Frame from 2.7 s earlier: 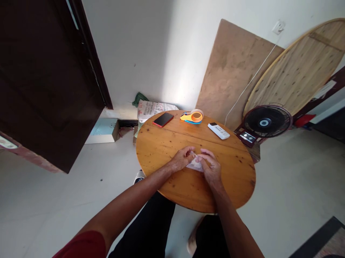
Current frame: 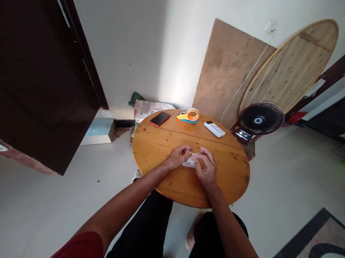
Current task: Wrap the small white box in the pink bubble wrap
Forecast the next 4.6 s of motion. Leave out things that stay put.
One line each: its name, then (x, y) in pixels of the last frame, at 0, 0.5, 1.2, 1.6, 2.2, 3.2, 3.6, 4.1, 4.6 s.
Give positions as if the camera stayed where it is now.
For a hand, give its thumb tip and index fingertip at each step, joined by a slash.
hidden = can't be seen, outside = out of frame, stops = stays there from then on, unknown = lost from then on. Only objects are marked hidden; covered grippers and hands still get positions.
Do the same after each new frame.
right hand: (197, 160)/(195, 158) (196, 159)/(199, 151) (196, 158)/(198, 151) (199, 157)/(200, 151) (197, 157)/(198, 151) (197, 158)/(195, 154) stops

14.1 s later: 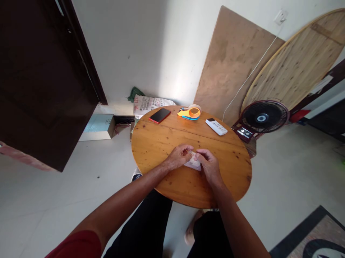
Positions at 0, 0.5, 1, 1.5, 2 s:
right hand: (197, 154)/(197, 152) (197, 154)/(196, 151) (208, 152)/(206, 151) (207, 154)/(205, 151) (197, 156)/(197, 154)

